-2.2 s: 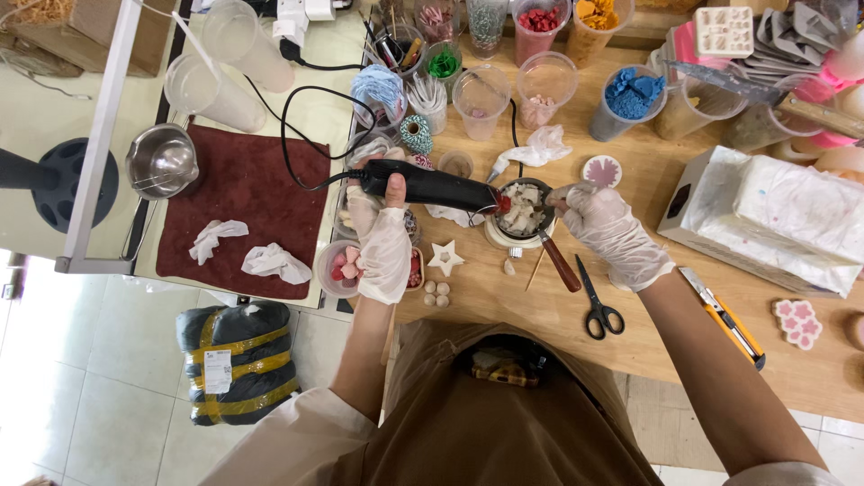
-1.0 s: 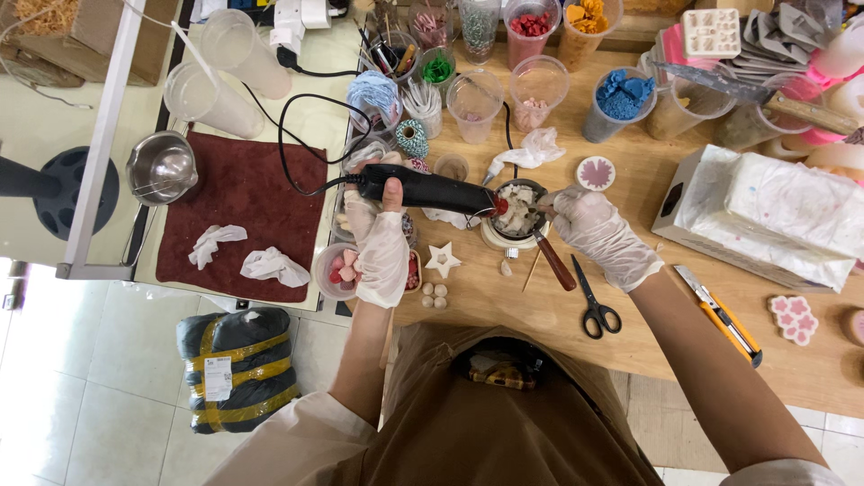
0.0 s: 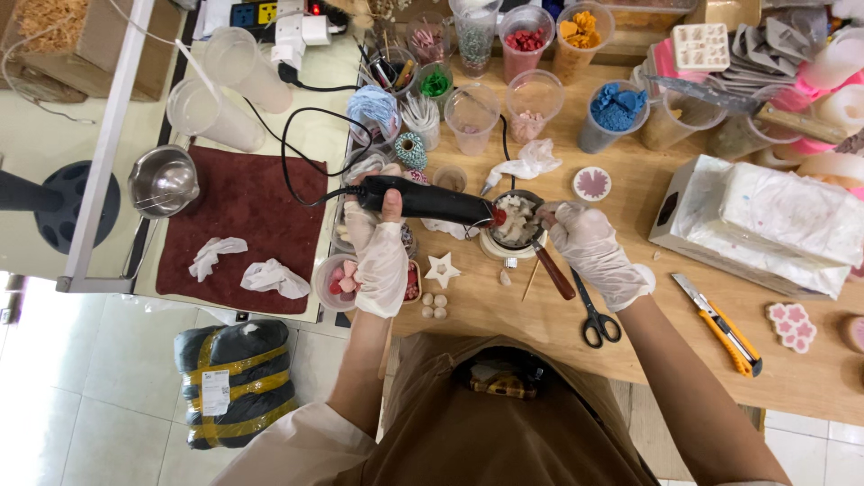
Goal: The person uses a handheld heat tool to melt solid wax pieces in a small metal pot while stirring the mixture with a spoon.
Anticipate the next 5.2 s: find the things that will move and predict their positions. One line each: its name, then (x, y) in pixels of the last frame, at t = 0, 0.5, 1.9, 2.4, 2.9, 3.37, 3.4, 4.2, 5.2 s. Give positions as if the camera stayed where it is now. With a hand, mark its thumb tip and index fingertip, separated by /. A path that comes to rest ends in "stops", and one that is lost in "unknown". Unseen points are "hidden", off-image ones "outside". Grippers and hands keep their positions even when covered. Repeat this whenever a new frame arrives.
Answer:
black heat gun: (431, 201) (427, 202) (438, 200) (438, 199) (436, 196) (436, 195) (436, 194) (442, 186) (468, 191)
metal spoon: (535, 220) (535, 212) (554, 219) (544, 219) (546, 219) (549, 211) (548, 210) (550, 209) (557, 226)
left hand: (393, 194)/(374, 171) (388, 194)/(371, 176) (401, 191)/(383, 171) (402, 190)/(387, 170) (398, 189)/(382, 170) (399, 185)/(381, 164) (399, 185)/(382, 164) (413, 180)/(394, 159) (453, 178)/(431, 155)
right hand: (551, 220)/(542, 211) (551, 213)/(546, 206) (564, 219)/(564, 213) (560, 217)/(554, 208) (561, 213)/(560, 212) (563, 201)/(565, 201) (560, 201)/(562, 200) (566, 206)/(568, 206) (571, 222)/(568, 223)

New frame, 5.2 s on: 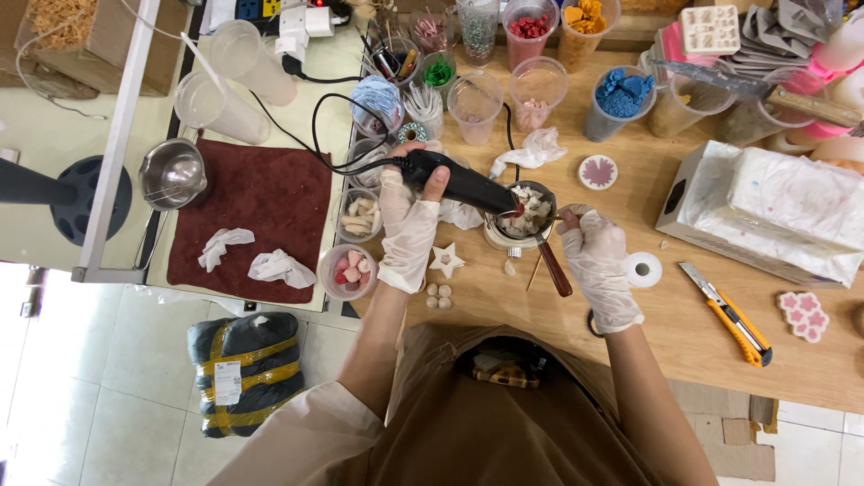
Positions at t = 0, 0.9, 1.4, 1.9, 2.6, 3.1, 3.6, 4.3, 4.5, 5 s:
left hand: (446, 171)/(424, 148) (435, 175)/(413, 155) (437, 176)/(417, 155) (443, 172)/(421, 152) (439, 176)/(417, 154) (435, 179)/(415, 159) (434, 177)/(412, 158) (430, 182)/(409, 163) (433, 181)/(411, 162) (438, 181)/(418, 160)
right hand: (568, 215)/(565, 216) (553, 205)/(551, 198) (558, 203)/(558, 201) (557, 210)/(553, 200) (553, 221)/(552, 215) (558, 216)/(552, 210) (557, 210)/(560, 213) (544, 228)/(550, 222) (562, 220)/(560, 219) (564, 222)/(563, 217)

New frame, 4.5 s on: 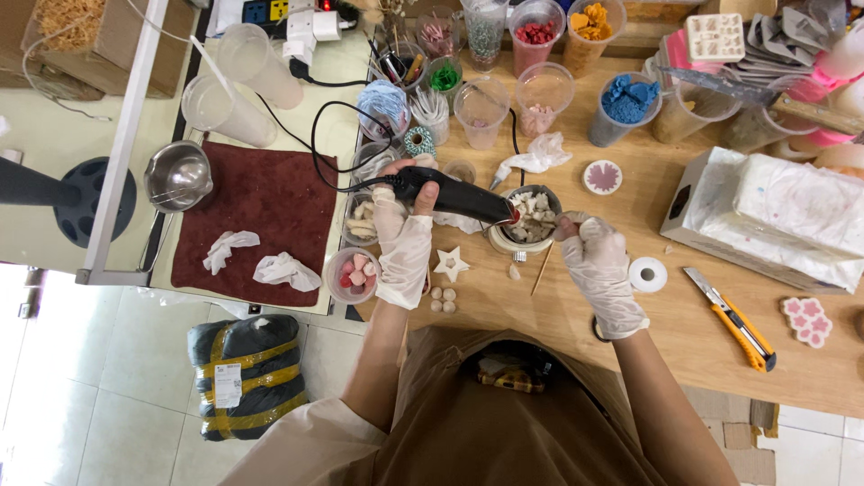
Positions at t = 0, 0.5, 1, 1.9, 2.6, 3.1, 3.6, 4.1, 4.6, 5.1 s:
black heat gun: (454, 194) (460, 192) (466, 192) (469, 190) (466, 191) (461, 187) (460, 186) (480, 177) (487, 174) (489, 172)
left hand: (437, 183)/(415, 164) (442, 183)/(421, 162) (453, 180)/(433, 156) (459, 178)/(439, 155) (453, 177)/(433, 154) (447, 174)/(426, 152) (445, 172)/(426, 151) (481, 159)/(461, 135) (489, 156)/(469, 131) (489, 153)/(471, 127)

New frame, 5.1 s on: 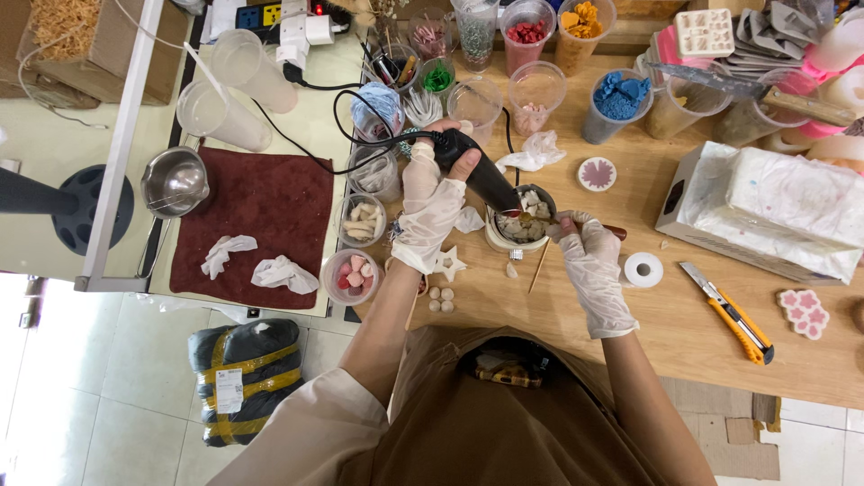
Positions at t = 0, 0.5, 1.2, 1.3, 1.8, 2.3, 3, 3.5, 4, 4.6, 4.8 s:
black heat gun: (478, 171) (481, 168) (470, 166) (474, 171) (469, 178) (468, 177) (469, 176) (471, 174) (466, 173) (461, 174) (453, 181)
left hand: (477, 153)/(459, 129) (476, 150)/(456, 126) (465, 151)/(443, 127) (466, 157)/(444, 134) (453, 166)/(432, 150) (448, 165)/(429, 150) (452, 163)/(435, 149) (450, 162)/(433, 149) (446, 161)/(427, 147) (443, 161)/(424, 148) (437, 164)/(414, 146)
right hand: (564, 220)/(559, 218) (562, 219)/(559, 217) (566, 219)/(563, 210) (577, 224)/(571, 214) (580, 233)/(575, 225) (578, 234)/(575, 225) (577, 235)/(572, 227) (577, 234)/(573, 226) (565, 236)/(560, 225) (564, 230)/(560, 223) (552, 233)/(551, 222)

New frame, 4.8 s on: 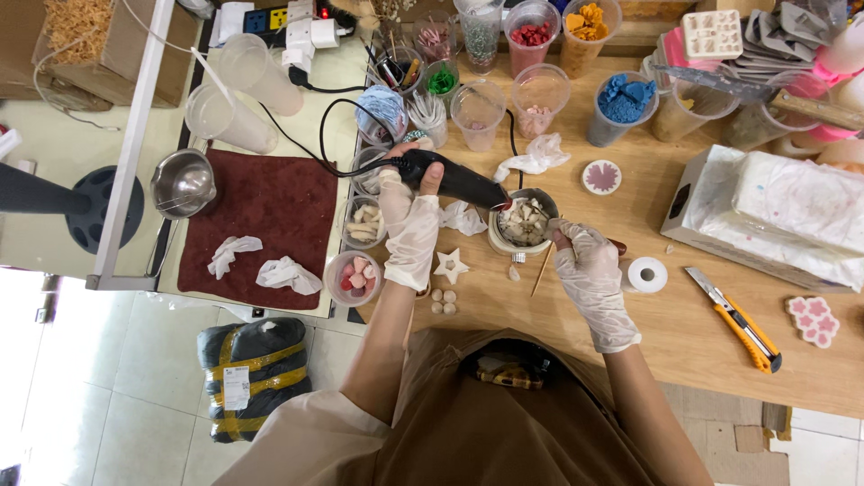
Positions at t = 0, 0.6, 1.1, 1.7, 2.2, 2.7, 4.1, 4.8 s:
metal spoon: (551, 225) (538, 227) (541, 224) (541, 221) (539, 220) stops
right hand: (556, 235)/(555, 224) (552, 238)/(544, 221) (551, 238)/(544, 221) (554, 234)/(544, 216) (548, 231)/(541, 218) (558, 229)/(552, 211) (548, 237)/(537, 221) (552, 232)/(541, 213)

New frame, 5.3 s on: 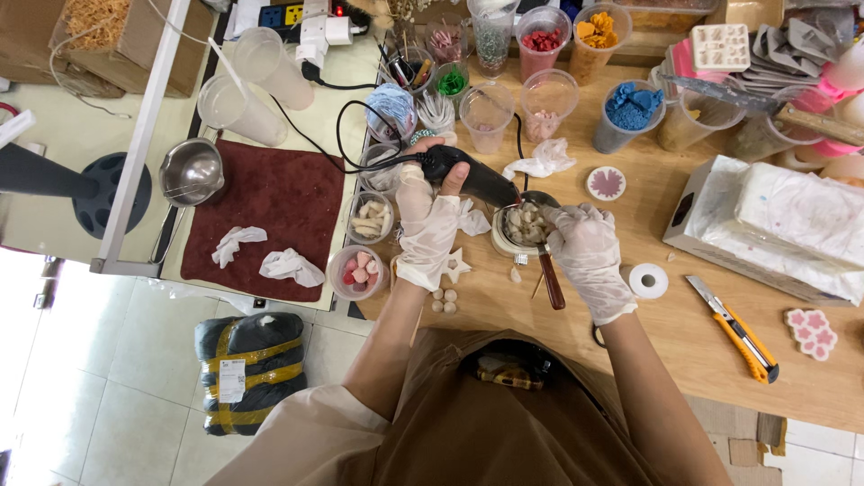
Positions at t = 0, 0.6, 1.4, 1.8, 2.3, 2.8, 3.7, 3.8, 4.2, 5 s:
black heat gun: (473, 175) (473, 175) (475, 182) (466, 191) (461, 203) (468, 209) (456, 208) stops
metal spoon: (541, 212) (556, 217) (546, 229) (553, 226) (543, 221) (547, 224) (535, 216) (533, 222) (540, 219) (562, 219)
left hand: (466, 166)/(445, 142) (469, 165)/(446, 142) (470, 172)/(447, 149) (456, 181)/(432, 160) (446, 196)/(423, 175) (460, 200)/(438, 179) (442, 201)/(418, 181) stops
right hand: (557, 233)/(547, 213) (574, 226)/(563, 212) (561, 235)/(557, 228) (569, 221)/(565, 219) (556, 221)/(553, 212) (561, 225)/(561, 217) (548, 226)/(541, 211) (548, 230)/(539, 213) (555, 225)/(549, 210) (587, 213)/(583, 215)

